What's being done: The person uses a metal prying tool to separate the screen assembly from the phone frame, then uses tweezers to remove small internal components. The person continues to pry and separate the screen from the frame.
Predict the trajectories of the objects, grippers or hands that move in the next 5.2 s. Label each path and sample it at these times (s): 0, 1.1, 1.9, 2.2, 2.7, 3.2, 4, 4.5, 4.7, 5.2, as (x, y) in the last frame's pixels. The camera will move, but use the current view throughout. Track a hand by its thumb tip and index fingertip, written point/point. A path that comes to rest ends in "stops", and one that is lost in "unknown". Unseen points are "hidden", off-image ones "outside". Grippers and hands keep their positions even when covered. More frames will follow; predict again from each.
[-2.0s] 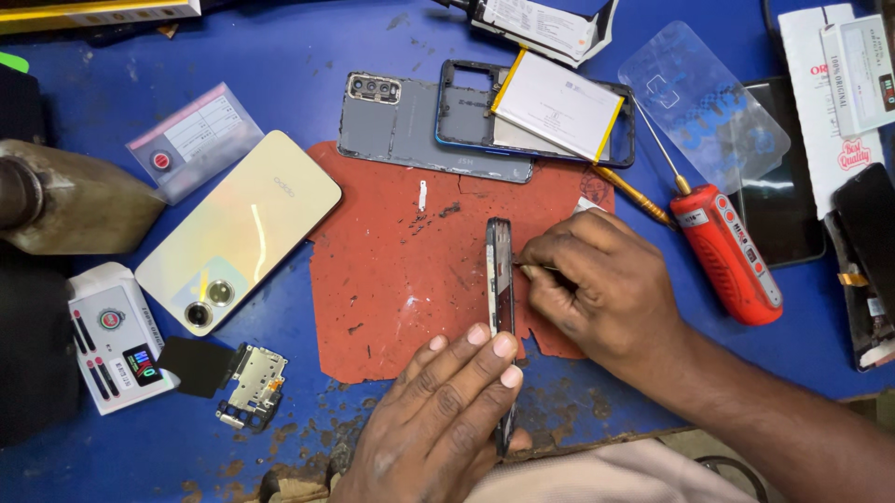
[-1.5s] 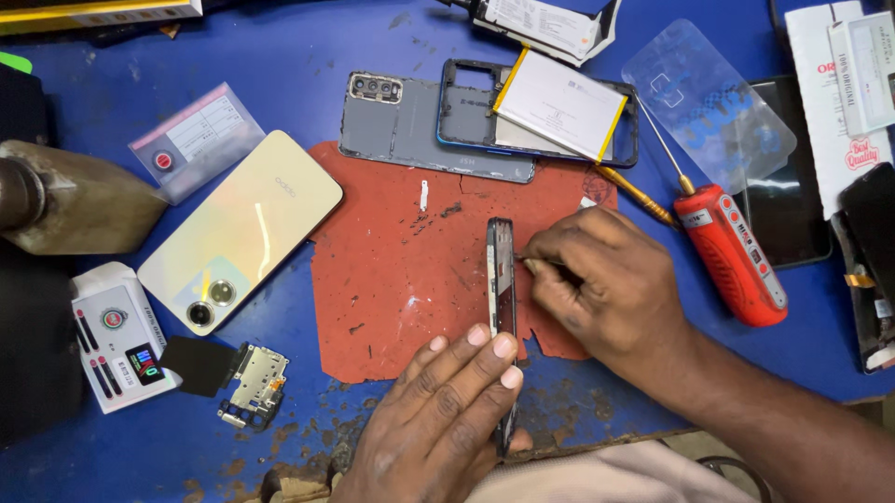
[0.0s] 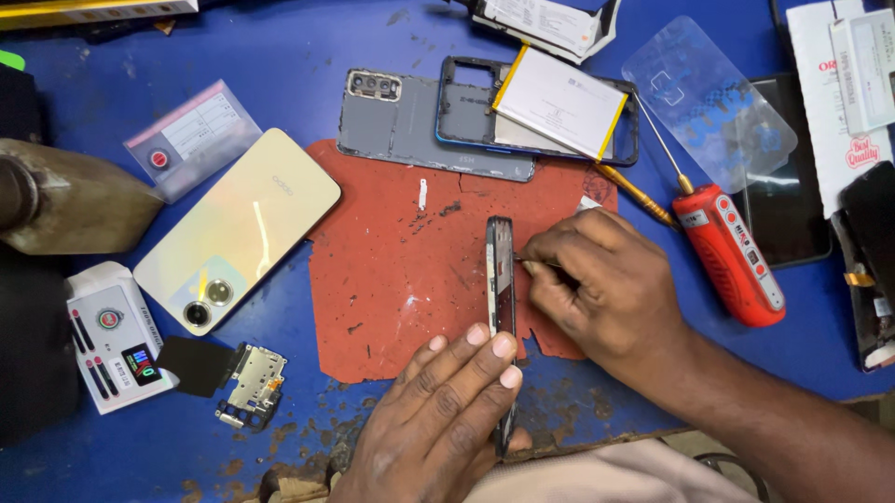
phone frame with black and silver inner plate: (502, 327) (503, 329) (505, 329) (505, 329) (468, 323) (488, 337) (438, 392) (432, 403) (447, 392) (448, 365)
small flat metal prying blade: (522, 260) (521, 272) (523, 272) (523, 276) (564, 304) (606, 334) stops
long metal tweezers: hidden hidden hidden hidden hidden hidden (702, 334) (765, 320) (777, 320) (773, 332)
left hand: (521, 435)/(511, 375) (521, 435)/(512, 378) (519, 438)/(511, 377) (525, 437)/(511, 376) (428, 403)/(401, 354) (432, 389)/(392, 321) (462, 418)/(430, 345) (405, 454)/(380, 318) (452, 491)/(371, 328) (445, 436)/(394, 350)
right hand: (529, 272)/(535, 255) (529, 280)/(534, 264) (530, 284)/(535, 268) (532, 292)/(535, 275) (592, 309)/(597, 289) (691, 358)/(700, 349) (710, 360)/(713, 301) (805, 310)/(759, 303) (773, 324)/(778, 304) (704, 338)/(709, 323)

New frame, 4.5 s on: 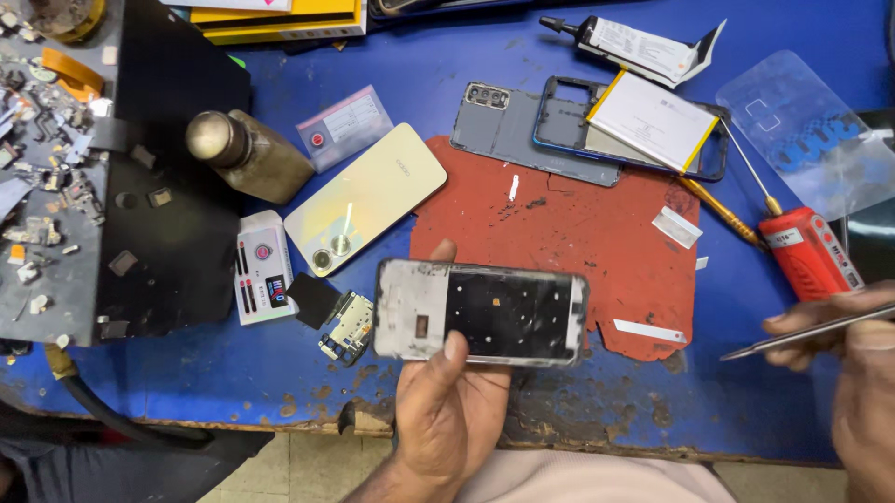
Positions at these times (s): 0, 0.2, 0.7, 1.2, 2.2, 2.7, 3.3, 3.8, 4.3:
phone frame with black and silver inner plate: (481, 313) (494, 303) (498, 302) (543, 306) (503, 276) (508, 273) (508, 269) (498, 285) (523, 297)
long metal tweezers: (818, 330) (822, 318) (813, 326) (763, 313) (516, 337) (523, 338) (517, 337) (570, 319) (717, 273)
left hand: (456, 334)/(451, 249) (487, 364)/(443, 253) (486, 363)/(457, 277) (525, 373)/(502, 303) (472, 353)/(457, 294) (474, 353)/(459, 294) (473, 353)/(459, 293) (473, 352)/(460, 296) (491, 365)/(472, 305)
right hand: (861, 321)/(815, 315) (816, 321)/(825, 305) (743, 329)/(749, 313) (710, 309)/(713, 294) (475, 302)/(482, 291) (480, 306)/(491, 292) (478, 311)/(483, 294) (519, 296)/(535, 282) (644, 254)/(681, 250)

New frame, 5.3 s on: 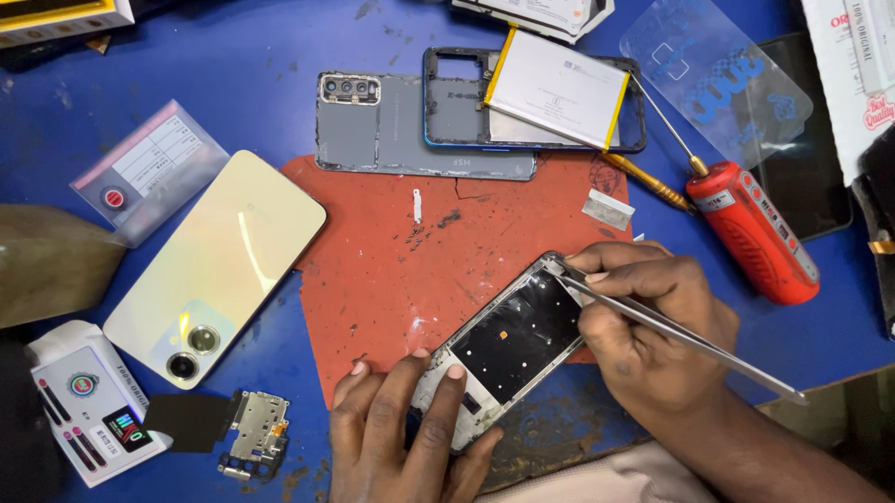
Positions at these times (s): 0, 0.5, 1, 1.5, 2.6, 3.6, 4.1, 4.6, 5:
phone frame with black and silver inner plate: (503, 349) (502, 350) (502, 349) (501, 349) (503, 351) (503, 355) (501, 359) (499, 365) (495, 369)
long metal tweezers: (677, 333) (671, 328) (682, 322) (676, 320) (645, 354) (636, 369) (609, 401) (611, 397) (578, 436)
left hand: (496, 437)/(454, 375) (494, 437)/(454, 374) (494, 438)/(453, 374) (493, 437)/(452, 373) (493, 440)/(454, 377) (492, 448)/(454, 384) (490, 448)/(453, 387) (493, 455)/(452, 392) (495, 459)/(453, 394)
right hand: (587, 292)/(619, 278) (586, 290)/(616, 279) (593, 282)/(617, 273) (585, 285)/(611, 276) (567, 310)/(590, 303) (549, 327)/(579, 320) (534, 349)/(558, 344) (530, 357)/(551, 346) (497, 379)/(523, 371)

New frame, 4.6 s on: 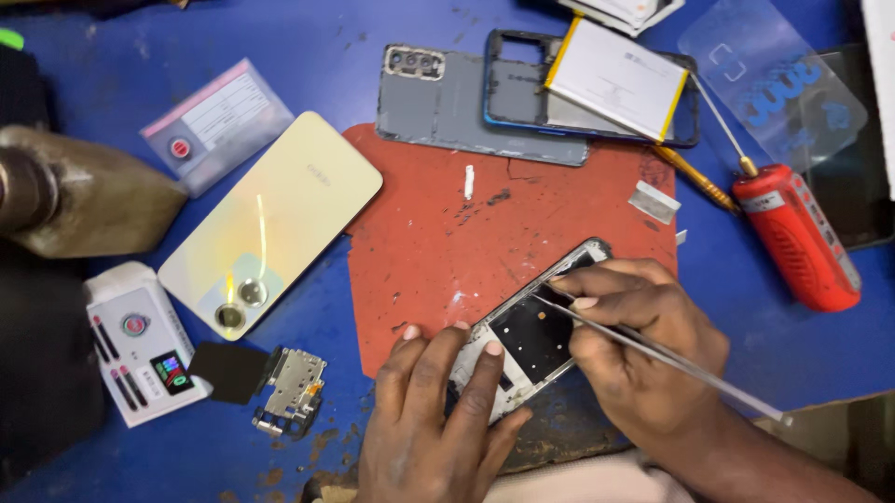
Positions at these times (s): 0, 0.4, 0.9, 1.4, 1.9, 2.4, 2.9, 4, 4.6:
phone frame with black and silver inner plate: (537, 331) (532, 334) (531, 332) (535, 324) (542, 320) (555, 342) (494, 357) (664, 417) outside
small flat metal prying blade: hidden hidden hidden hidden hidden hidden (641, 375) (695, 351) (691, 478)
long metal tweezers: (656, 355) (621, 392) (613, 388) (588, 405) (588, 424) (738, 421) outside stops
left hand: (523, 417)/(492, 350) (525, 421)/(493, 352) (521, 418)/(489, 352) (523, 423)/(492, 352) (527, 422)/(495, 351) (533, 424)/(504, 366) (514, 446)/(454, 424) outside/(530, 407) outside/(601, 355)
right hand: (571, 321)/(595, 309) (540, 338)/(569, 329) (542, 344)/(565, 330) (524, 352)/(550, 341) (518, 369)/(537, 353) (813, 277)/(815, 255) (704, 394)/(717, 371) (741, 355)/(708, 358) (723, 476)/(716, 459)

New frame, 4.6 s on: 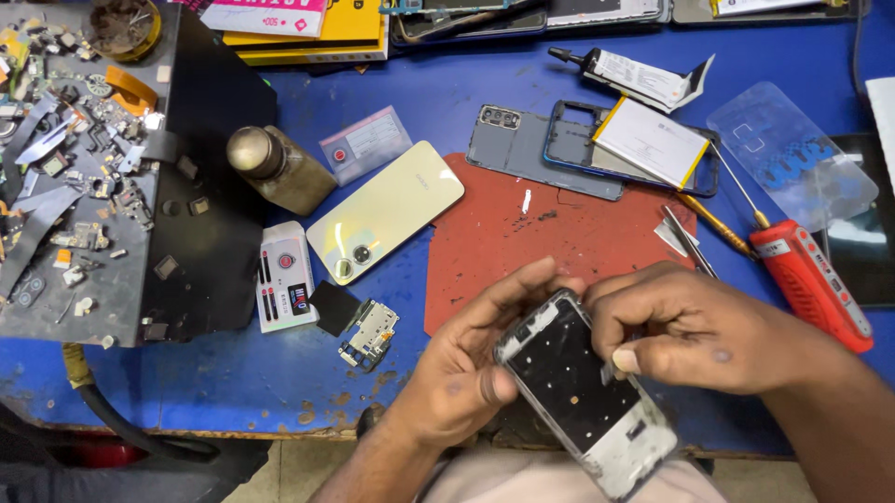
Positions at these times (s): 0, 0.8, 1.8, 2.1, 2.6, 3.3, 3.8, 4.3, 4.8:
phone frame with black and silver inner plate: (585, 393) (539, 314) (546, 312) (546, 317) (548, 317) (547, 317) (545, 320) (548, 317) (537, 324)
small flat metal prying blade: (608, 370) (498, 331) (490, 317) (489, 325) (492, 328) (493, 316) (486, 323) (483, 348) (468, 325)
left hand: (508, 383)/(549, 263) (500, 363)/(492, 248) (504, 366)/(495, 251) (504, 375)/(496, 255) (508, 365)/(498, 254) (498, 365)/(497, 255) (512, 372)/(496, 257) (490, 363)/(501, 257) (482, 359)/(495, 246)
right hand: (626, 363)/(634, 368) (521, 339)/(515, 317) (498, 325)/(507, 305) (496, 333)/(504, 316) (498, 333)/(508, 317) (498, 325)/(510, 303) (492, 331)/(502, 315) (485, 362)/(496, 339) (519, 332)/(517, 309)

